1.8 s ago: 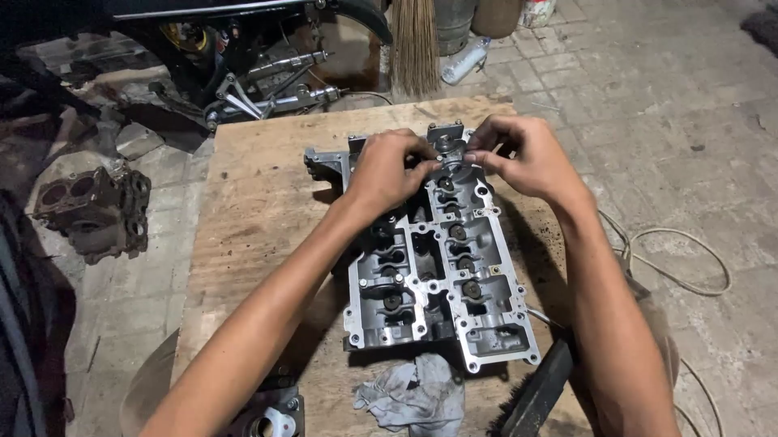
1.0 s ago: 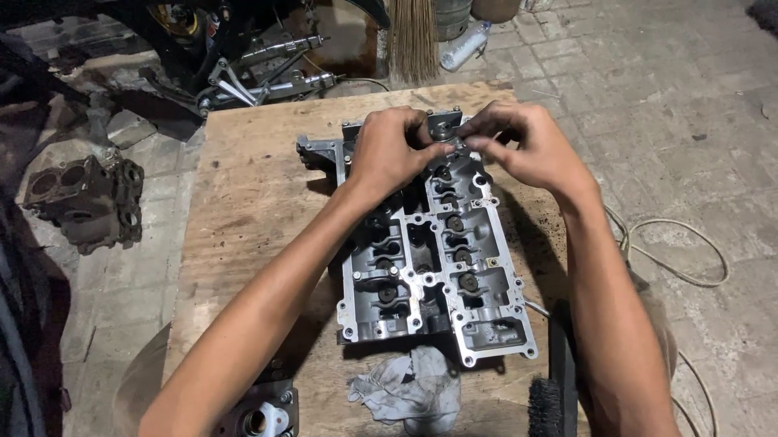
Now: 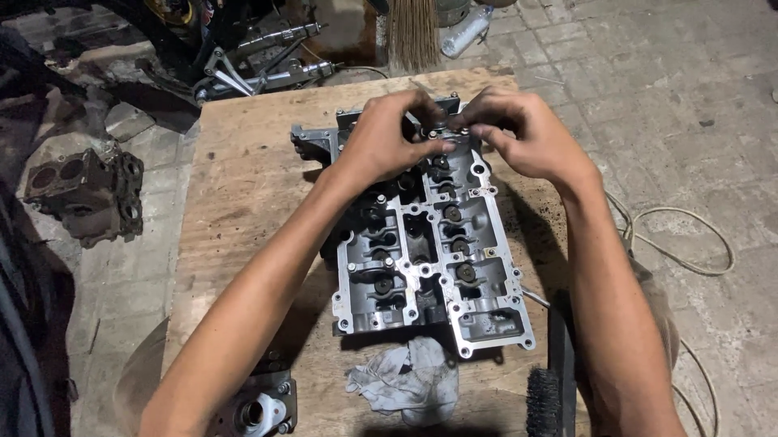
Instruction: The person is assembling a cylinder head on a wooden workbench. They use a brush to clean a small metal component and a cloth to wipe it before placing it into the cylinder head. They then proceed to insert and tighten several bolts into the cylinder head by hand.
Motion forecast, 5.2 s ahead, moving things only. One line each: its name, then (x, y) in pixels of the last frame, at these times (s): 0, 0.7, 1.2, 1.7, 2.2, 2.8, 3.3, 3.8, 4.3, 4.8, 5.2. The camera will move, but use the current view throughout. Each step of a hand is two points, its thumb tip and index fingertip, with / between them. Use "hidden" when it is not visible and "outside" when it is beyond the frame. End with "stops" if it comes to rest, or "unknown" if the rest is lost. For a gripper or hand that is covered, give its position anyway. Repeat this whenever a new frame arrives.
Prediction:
left hand: (445, 145)/(440, 119) (442, 140)/(437, 132) (442, 143)/(429, 123) (439, 140)/(428, 127) (437, 139)/(435, 123) (436, 139)/(432, 124) (443, 139)/(441, 112) (440, 140)/(431, 118) (438, 144)/(425, 126) (439, 139)/(438, 118) (438, 141)/(429, 124)
right hand: (468, 133)/(459, 128) (469, 129)/(456, 126) (460, 144)/(466, 123) (466, 130)/(463, 125) (464, 135)/(465, 121) (459, 145)/(466, 121) (466, 124)/(464, 121) (462, 143)/(465, 125) (466, 124)/(459, 119) (456, 146)/(460, 121) (462, 139)/(469, 122)

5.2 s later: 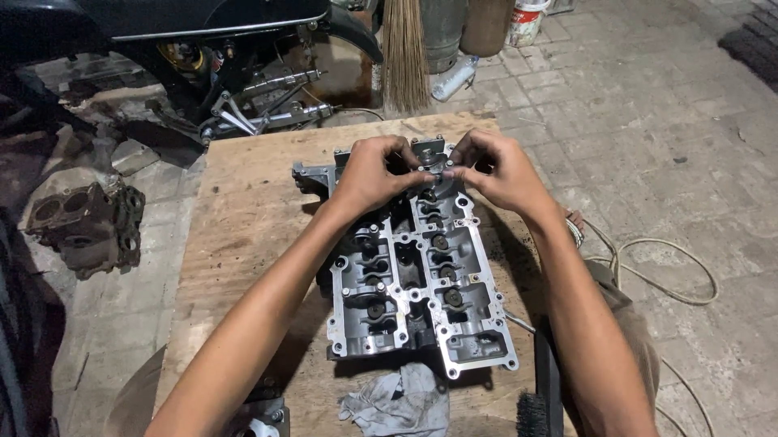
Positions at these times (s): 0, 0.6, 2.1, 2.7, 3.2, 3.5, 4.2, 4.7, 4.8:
left hand: (424, 180)/(415, 165) (424, 176)/(417, 165) (424, 178)/(416, 166) (426, 179)/(416, 170) (426, 178)/(425, 144) (427, 179)/(423, 163) stops
right hand: (445, 178)/(450, 163) (443, 176)/(439, 160) (440, 178)/(446, 161) (442, 167)/(433, 158) (440, 176)/(441, 167) stops

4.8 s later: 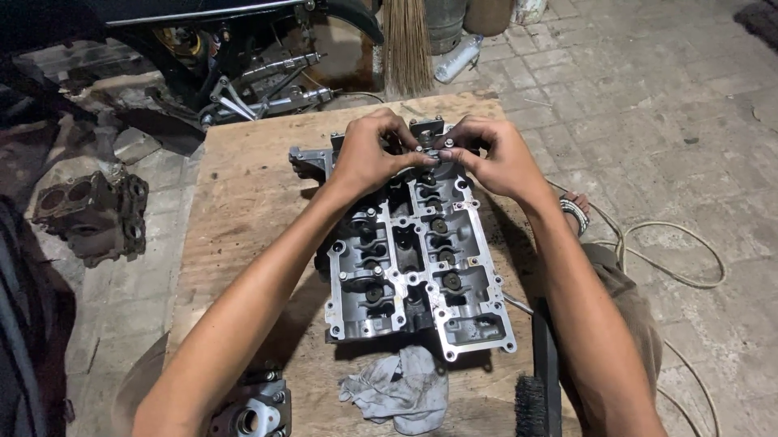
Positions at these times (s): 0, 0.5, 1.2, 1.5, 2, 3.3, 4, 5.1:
small metal bearing cap with two bolts: (434, 148) (432, 145) (426, 147) (423, 151) (428, 149) (432, 141) (390, 260) outside
left hand: (425, 161)/(416, 144) (426, 159)/(414, 144) (415, 167)/(406, 151) (418, 167)/(409, 152) (425, 168)/(411, 151) (423, 151)/(419, 138) (377, 278)/(367, 250) outside/(307, 432)
right hand: (441, 156)/(442, 147) (440, 154)/(440, 145) (420, 149)/(420, 144) (412, 152)/(415, 143) (428, 143)/(421, 139) (448, 142)/(446, 135) (418, 273)/(413, 253) (602, 401)/(542, 355)

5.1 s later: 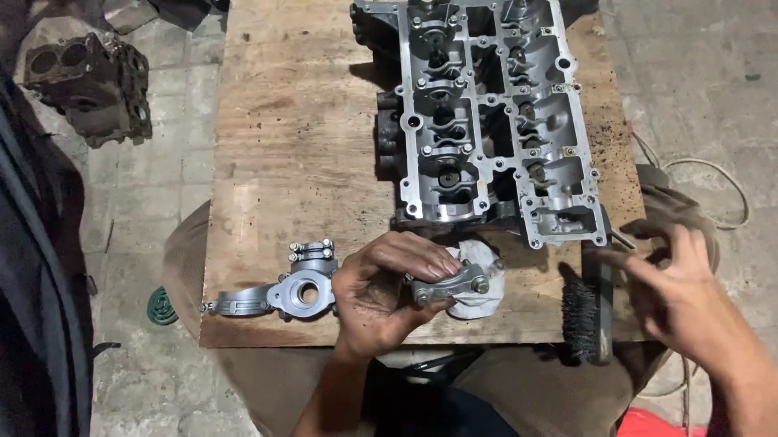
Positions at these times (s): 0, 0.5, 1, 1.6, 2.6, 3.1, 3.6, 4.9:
small metal bearing cap with two bolts: (447, 286) (458, 290) (446, 287) (494, 298) (479, 286) (473, 283) (448, 261) (398, 244)
black bristle brush: (590, 301) (561, 284) (611, 339) (591, 253) (562, 317) (635, 236) (553, 278) (547, 261)
light grey cloth rag: (477, 282) (477, 282) (477, 282) (477, 282) (477, 282) (477, 282) (477, 282) (470, 254)
left hand: (450, 302)/(432, 278) (465, 303)/(449, 277) (439, 289)/(442, 271) (492, 294)/(491, 283) (482, 282)/(481, 275) (457, 289)/(457, 265) (440, 266)/(427, 253) (374, 257)/(369, 267)
right hand: (653, 304)/(604, 257) (596, 314)/(587, 275) (640, 324)/(640, 310) (601, 178)/(607, 195) (527, 252)/(549, 267) (653, 146)/(689, 203) (557, 267)/(588, 260) (504, 268)/(498, 263)

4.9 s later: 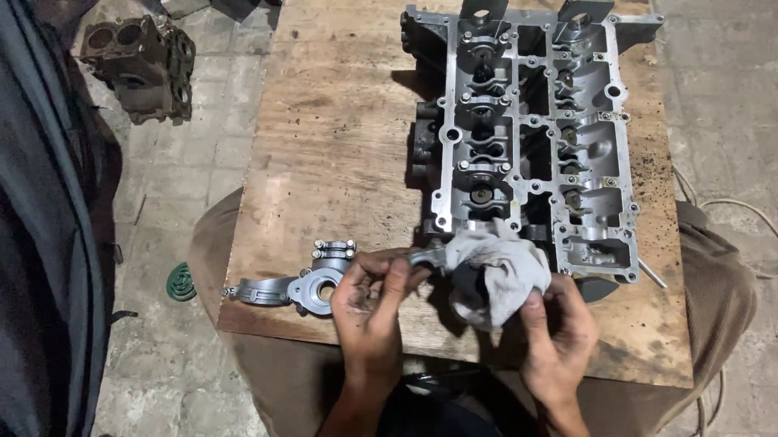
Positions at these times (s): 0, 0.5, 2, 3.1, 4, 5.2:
small metal bearing cap with two bolts: (427, 256) (391, 256) (421, 265) (439, 250) (427, 263) (401, 265)
light grey cloth rag: (496, 274) (454, 302) (469, 261) (486, 249) (460, 297) (450, 332)
left hand: (402, 267)/(395, 276) (366, 267)/(367, 275) (404, 278)/(396, 290) (440, 280)/(438, 264) (425, 285)/(429, 279) (392, 282)/(399, 272)
right hand: (531, 294)/(524, 287) (507, 332)/(490, 314) (471, 280)/(484, 258) (458, 265)/(500, 237) (444, 322)/(486, 310) (465, 365)/(502, 338)

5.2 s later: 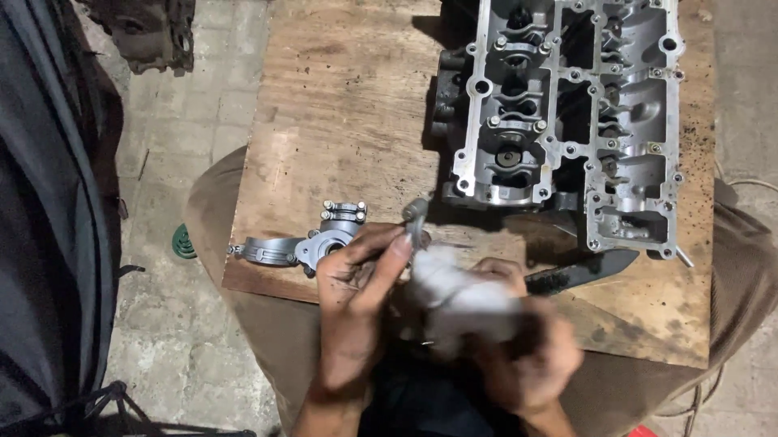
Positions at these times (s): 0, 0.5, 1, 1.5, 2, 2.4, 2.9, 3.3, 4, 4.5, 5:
small metal bearing cap with two bolts: (417, 227) (462, 241) (517, 257) (512, 241) (508, 254) (505, 262) (327, 161) (346, 168) (375, 174) (340, 180) (343, 187)
light grey cloth rag: (462, 300) (523, 251) (555, 233) (527, 272) (532, 275) (621, 302) (536, 306) (424, 279) (493, 295) stops
left hand: (406, 245)/(414, 235) (496, 285)/(497, 282) (517, 273)/(516, 259) (510, 289)/(500, 251) (518, 301)/(504, 261) (506, 300)/(498, 260) (326, 200)/(318, 173) (353, 202)/(344, 172) (355, 206)/(369, 184) (314, 186)/(318, 172) (317, 189)/(320, 185)
right hand: (475, 334)/(516, 309) (539, 247)/(560, 236) (567, 237)/(584, 244) (532, 290)/(541, 289) (540, 292)/(549, 289) (688, 335)/(608, 243) (559, 338)/(566, 303) (421, 258)/(442, 253) (394, 198)/(396, 180) (362, 187)/(354, 178) (365, 193)/(353, 185)

